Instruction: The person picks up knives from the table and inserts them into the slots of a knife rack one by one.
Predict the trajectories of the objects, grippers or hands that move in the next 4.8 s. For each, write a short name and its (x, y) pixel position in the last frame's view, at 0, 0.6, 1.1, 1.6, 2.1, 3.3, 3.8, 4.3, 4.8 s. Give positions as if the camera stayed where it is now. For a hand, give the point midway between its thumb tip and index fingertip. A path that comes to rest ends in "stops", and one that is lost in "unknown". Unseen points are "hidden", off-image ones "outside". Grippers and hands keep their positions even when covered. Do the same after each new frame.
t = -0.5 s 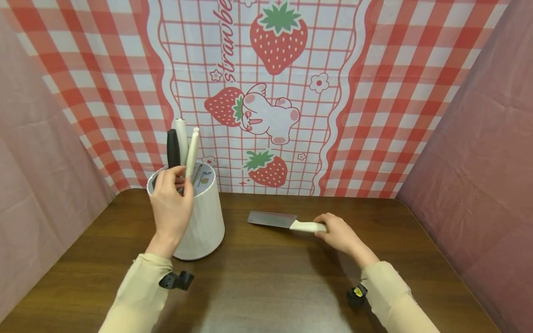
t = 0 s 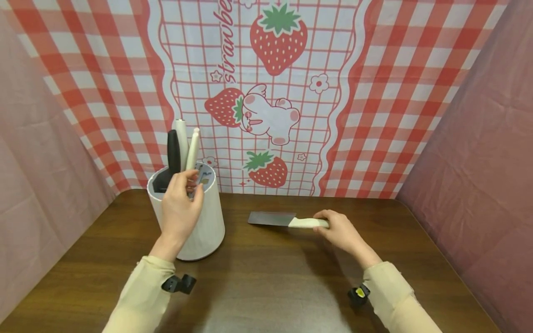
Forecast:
cleaver knife with cream handle: (291, 221) (289, 217) (286, 214) (283, 212) (279, 211) (275, 215) (271, 219) (254, 214) (229, 201)
left hand: (204, 177) (217, 186) (229, 192) (244, 202) (259, 205) (281, 213) (276, 214) (261, 205) (233, 194)
right hand: (318, 223) (317, 216) (311, 207) (306, 198) (297, 192) (280, 194) (277, 196) (276, 198) (273, 202)

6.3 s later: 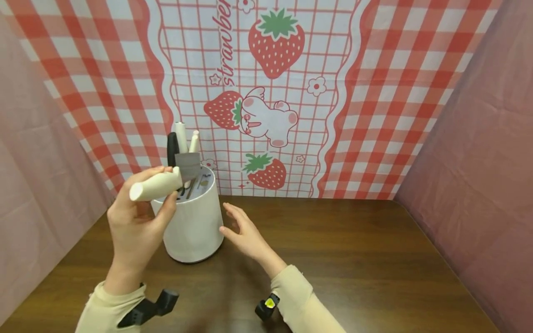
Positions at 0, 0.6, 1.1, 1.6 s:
cleaver knife with cream handle: (175, 175) (185, 179) (187, 184) (186, 185)
left hand: (176, 181) (187, 186) (191, 187) (191, 181)

